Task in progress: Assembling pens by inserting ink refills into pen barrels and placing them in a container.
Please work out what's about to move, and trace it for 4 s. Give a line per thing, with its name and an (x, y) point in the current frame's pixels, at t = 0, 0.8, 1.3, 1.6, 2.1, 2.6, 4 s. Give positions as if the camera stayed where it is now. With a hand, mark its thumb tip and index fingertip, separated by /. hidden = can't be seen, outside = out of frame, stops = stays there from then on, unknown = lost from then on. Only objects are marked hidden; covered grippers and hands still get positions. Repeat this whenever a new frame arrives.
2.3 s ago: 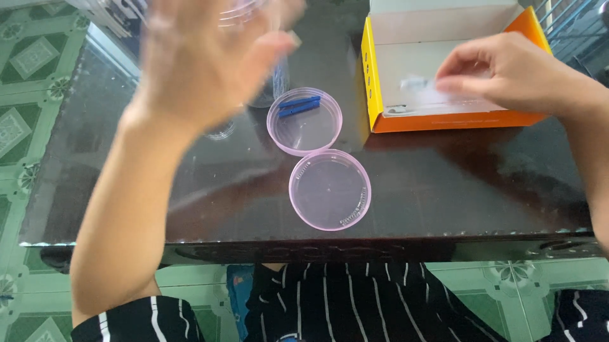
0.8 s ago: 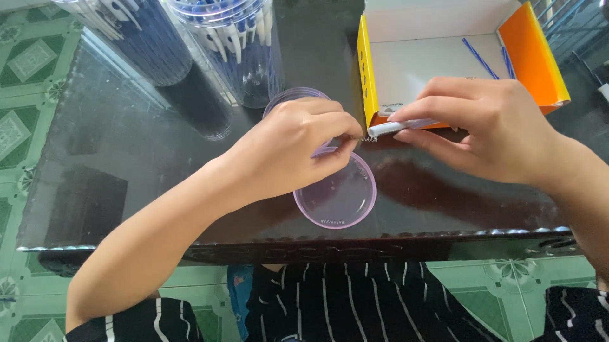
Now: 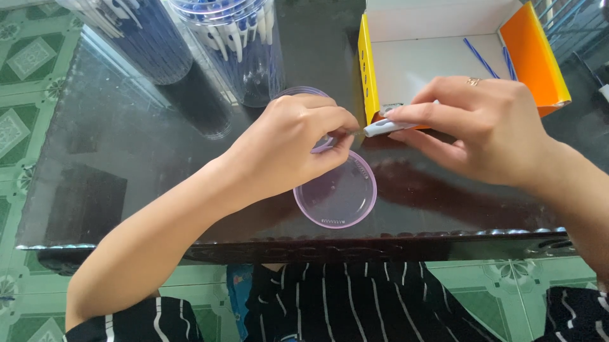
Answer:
clear pen barrel with white clip: (409, 123) (464, 62) (494, 29) (506, 58) (506, 74) (500, 92) (463, 103)
thin blue ink refill: (481, 58) (481, 58) (463, 54) (428, 99) (421, 111) (419, 113) hidden
blue pen plunger: (303, 106) (303, 106) (309, 105) (338, 108) (356, 122) (360, 123) (367, 123)
left hand: (346, 136)/(352, 140) (279, 109)/(283, 115) (278, 114)/(283, 119) (331, 116)/(343, 101) (336, 126)/(348, 119) (341, 134)/(358, 120) (349, 129)/(372, 118)
right hand: (395, 132)/(391, 118) (487, 59)/(514, 50) (479, 68)/(506, 62) (444, 101)/(493, 101) (436, 113)/(498, 106) (427, 122)/(494, 119) (405, 114)/(392, 93)

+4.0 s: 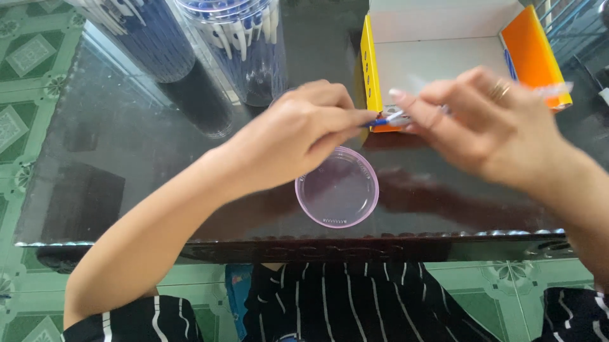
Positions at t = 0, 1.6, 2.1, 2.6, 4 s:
clear pen barrel with white clip: (419, 108) (419, 108) (438, 110) hidden (454, 63)
thin blue ink refill: (510, 65) (510, 65) (510, 65) (510, 65) (442, 69)
left hand: (353, 129)/(375, 118) (213, 27)/(209, 7) unknown
right hand: (408, 115)/(395, 94) (501, 33)/(474, 14) (416, 122)/(417, 125) (470, 25)/(500, 25) (455, 72)/(452, 70)

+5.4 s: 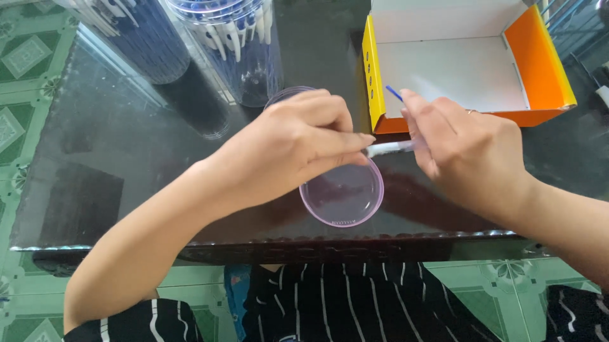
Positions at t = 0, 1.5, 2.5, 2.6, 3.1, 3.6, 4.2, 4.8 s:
clear pen barrel with white clip: (404, 146) (456, 58) hidden hidden (462, 78) (461, 78) (464, 77) (470, 85)
thin blue ink refill: (402, 98) (380, 58) (389, 69) (385, 76) (378, 93) (377, 94) (376, 91) (373, 100)
blue pen plunger: (293, 102) (293, 102) (293, 102) (306, 99) (311, 108) (312, 106) (317, 106) (333, 108)
left hand: (362, 160)/(370, 145) (306, 65)/(299, 83) (257, 114)/(277, 114) (254, 121)/(278, 118) (303, 115)/(291, 111) (301, 112)/(290, 111) (305, 106)/(291, 111) (319, 113)/(306, 115)
right hand: (409, 114)/(405, 92) (447, 65)/(425, 43) (434, 78)/(403, 61) (432, 79)/(397, 68) (447, 85)/(395, 87) (443, 83)/(396, 87) (458, 82)/(398, 83) (458, 99)/(393, 93)

